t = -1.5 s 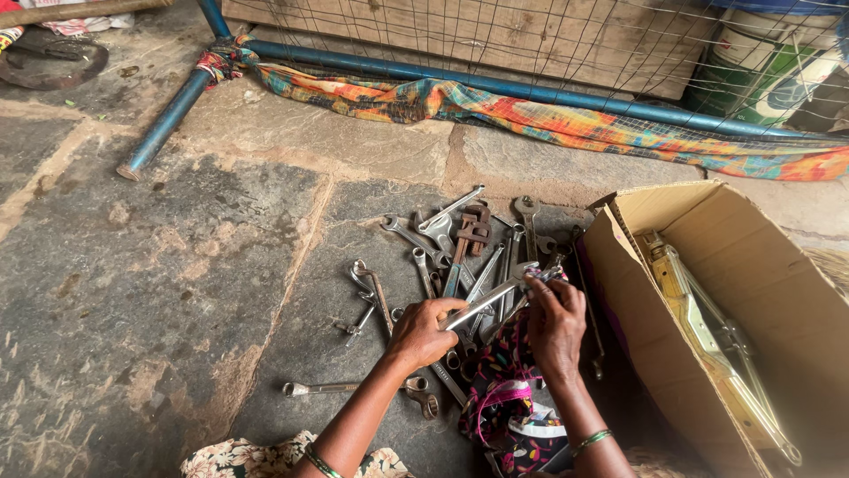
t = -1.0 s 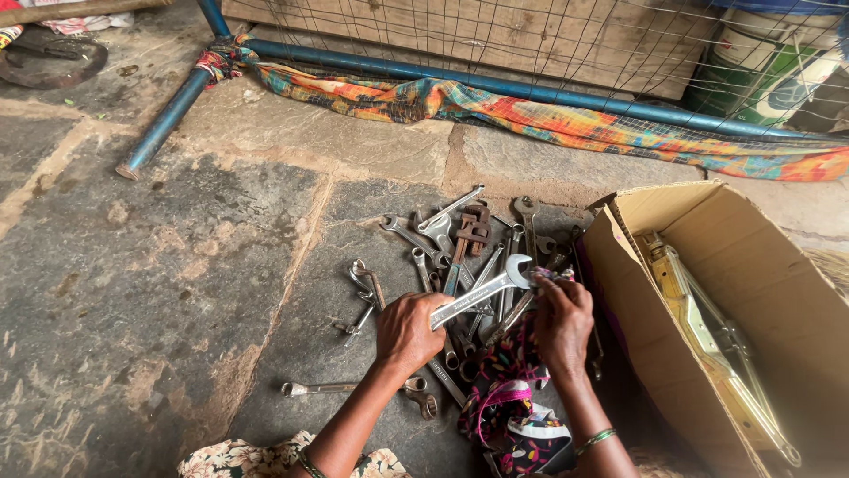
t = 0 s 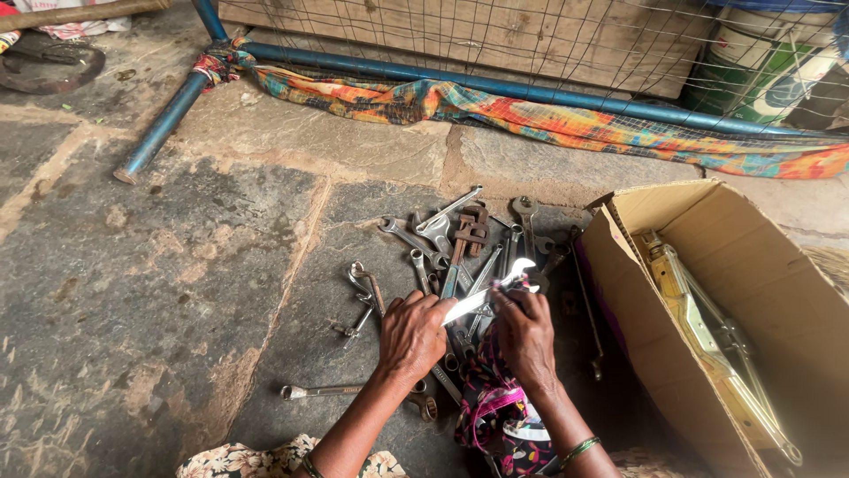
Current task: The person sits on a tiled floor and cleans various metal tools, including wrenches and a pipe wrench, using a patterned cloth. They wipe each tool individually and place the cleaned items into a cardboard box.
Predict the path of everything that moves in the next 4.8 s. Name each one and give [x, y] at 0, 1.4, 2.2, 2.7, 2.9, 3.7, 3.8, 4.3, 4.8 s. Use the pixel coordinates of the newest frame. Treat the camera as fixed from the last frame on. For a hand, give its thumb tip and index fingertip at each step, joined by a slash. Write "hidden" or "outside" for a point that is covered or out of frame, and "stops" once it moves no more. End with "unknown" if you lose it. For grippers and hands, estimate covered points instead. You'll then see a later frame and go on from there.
black and pink patterned cloth: [504, 398] [510, 400] [509, 400] [505, 402] [498, 418] [502, 399] [505, 396] [508, 391] [510, 387]
left hand: [437, 325]/[448, 299] [433, 322]/[452, 302] [436, 321]/[467, 278] [435, 324]/[466, 278] [435, 326]/[463, 277] [430, 321]/[458, 274] [431, 320]/[460, 274] [433, 318]/[466, 279] [435, 320]/[455, 271]
right hand: [499, 311]/[493, 290] [510, 306]/[509, 291] [512, 304]/[508, 290] [502, 316]/[492, 297] [465, 338]/[451, 325] [506, 318]/[499, 289] [523, 306]/[520, 281] [533, 300]/[534, 275] [538, 292]/[548, 283]

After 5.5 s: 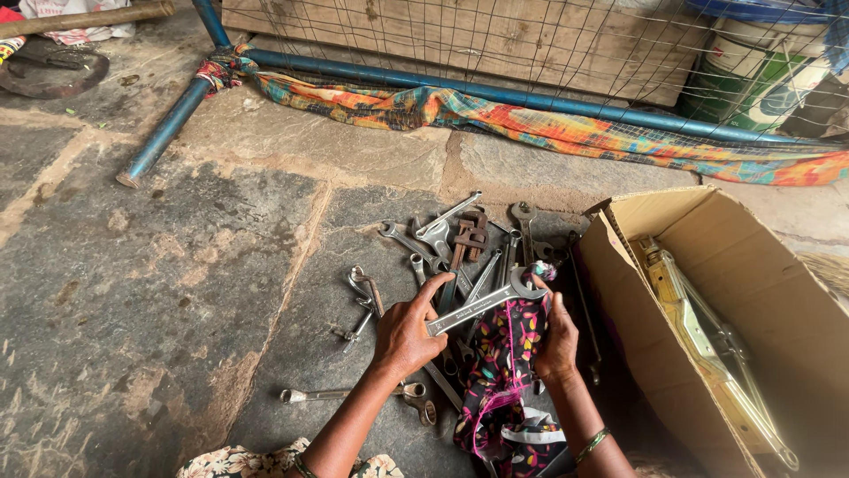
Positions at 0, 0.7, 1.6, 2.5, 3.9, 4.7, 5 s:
large silver open-end wrench: [455, 319] [456, 322] [465, 335] [452, 318] [472, 336] [521, 254] [635, 250]
black and pink patterned cloth: [505, 377] [509, 388] [511, 398] [510, 384] [484, 405] [412, 414] [414, 418]
left hand: [439, 337]/[448, 272] [437, 341]/[451, 275] [444, 356]/[465, 296] [435, 339]/[451, 283] [457, 352]/[460, 307] [380, 387]/[354, 347] [386, 391]/[376, 359]
right hand: [558, 292]/[531, 276] [537, 307]/[532, 290] [574, 291]/[543, 296] [533, 306]/[526, 292] [474, 320]/[467, 320] [507, 257]/[503, 235] [576, 243]/[589, 247]

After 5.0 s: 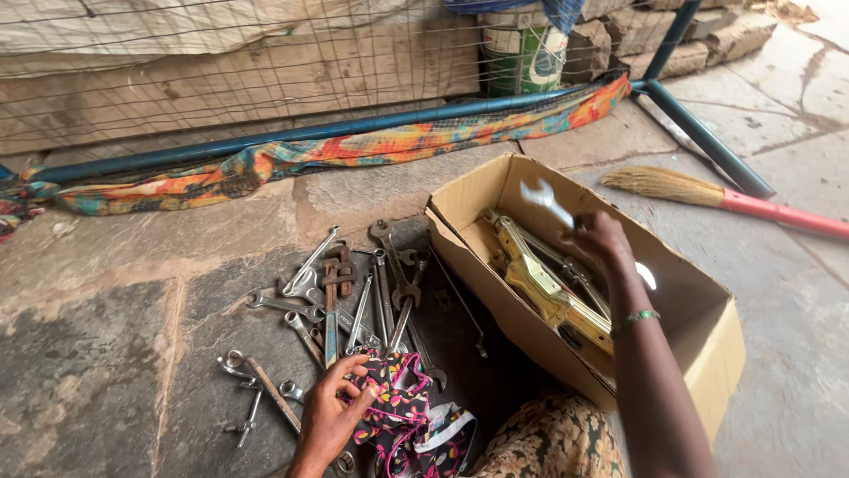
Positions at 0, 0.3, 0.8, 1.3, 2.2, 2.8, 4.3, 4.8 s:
large silver open-end wrench: [588, 236] [601, 268] [717, 331] stops
black and pink patterned cloth: [403, 416] [425, 401] [470, 377] [492, 391] [511, 388] [515, 384] [498, 389] [493, 396]
rusty pipe wrench with blue handle: [332, 296] [332, 296] [332, 296] [332, 296] [459, 250] [475, 339] hidden [422, 375]
left hand: [375, 390]/[364, 358] [386, 374]/[377, 345] [382, 300]/[378, 283] [394, 293]/[395, 286] [429, 277]/[422, 285] [411, 353]/[414, 374] [384, 305]/[404, 275] [363, 311]/[379, 278]
right hand: [560, 235]/[574, 239] [588, 266]/[593, 266] [680, 252]/[685, 242] [455, 354]/[456, 307] [541, 317]/[543, 317] [555, 296]/[555, 307] [460, 342]/[454, 317] [452, 344]/[459, 324]

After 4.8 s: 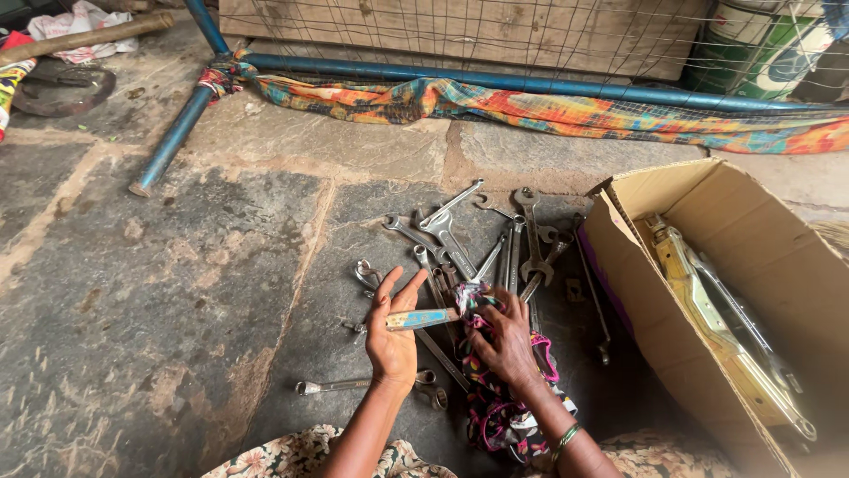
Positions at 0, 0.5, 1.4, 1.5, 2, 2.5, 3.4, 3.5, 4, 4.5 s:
black and pink patterned cloth: [512, 384] [515, 389] [511, 390] [512, 390] [512, 388] [512, 389] [508, 391] [505, 389] [463, 391] [462, 385]
rusty pipe wrench with blue handle: [448, 315] [461, 299] [434, 306] [435, 305] [421, 307] [411, 313] [400, 317] [392, 321] [376, 312] [409, 302]
left hand: [383, 298]/[398, 267] [396, 302]/[413, 271] [396, 301]/[412, 272] [397, 301]/[412, 271] [394, 300]/[411, 272] [393, 299]/[408, 271] [390, 298]/[405, 266] [386, 298]/[404, 265] [376, 294]/[403, 262] [386, 272]/[398, 240]
right hand: [471, 332]/[478, 312] [483, 320]/[480, 299] [467, 322]/[467, 305] [467, 321]/[468, 303] [470, 320]/[470, 300] [473, 319]/[471, 302] [458, 322]/[459, 305] [441, 326]/[440, 309] [433, 336]/[415, 319] [425, 316]/[420, 295]

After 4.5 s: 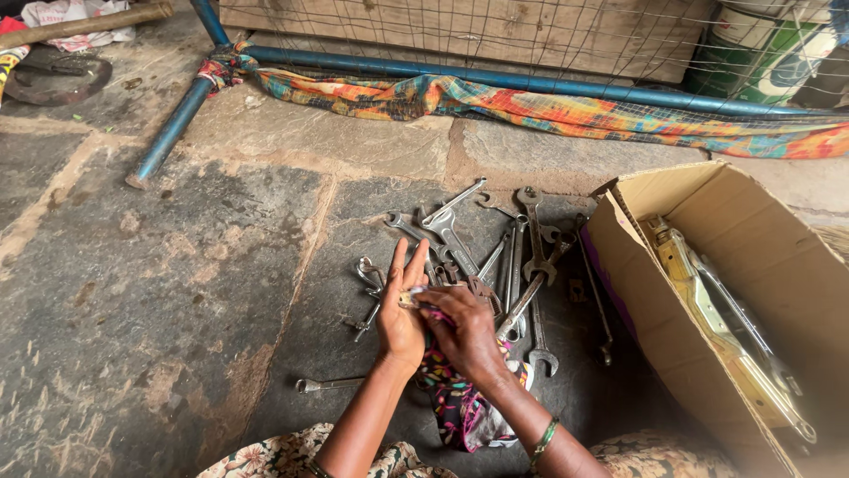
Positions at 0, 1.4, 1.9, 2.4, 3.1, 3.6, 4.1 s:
black and pink patterned cloth: [467, 385] [465, 374] [475, 368] [480, 363] [468, 367] stops
rusty pipe wrench with blue handle: [450, 297] [447, 290] [469, 289] [467, 276] [459, 267] stops
left hand: [390, 270]/[402, 237] [405, 246]/[420, 212] [419, 259]/[439, 265] [436, 245]/[433, 248] [420, 239]/[432, 232] stops
right hand: [429, 315]/[424, 294] [454, 304]/[453, 284] [481, 298]/[482, 282] [504, 296]/[512, 283] [465, 286]/[467, 268] stops

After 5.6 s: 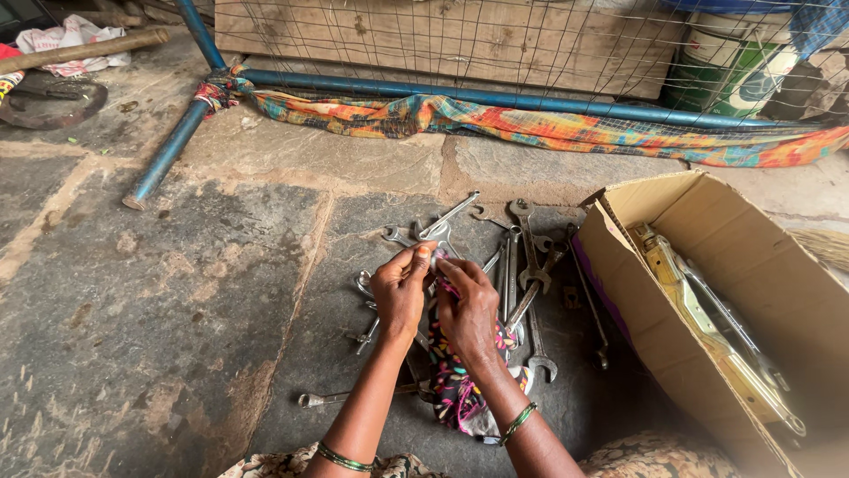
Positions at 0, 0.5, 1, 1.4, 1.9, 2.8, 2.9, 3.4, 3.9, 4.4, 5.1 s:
rusty pipe wrench with blue handle: [442, 267] [449, 271] [456, 276] stops
right hand: [447, 287]/[441, 260] [459, 301]/[453, 269] [472, 305]/[466, 280] [468, 307]/[465, 279] [470, 300]/[472, 279] [476, 310]/[478, 285] [478, 290]/[480, 270] [476, 300]/[478, 278] [483, 297]/[485, 282] [489, 286]/[491, 280] [488, 285]/[491, 278]

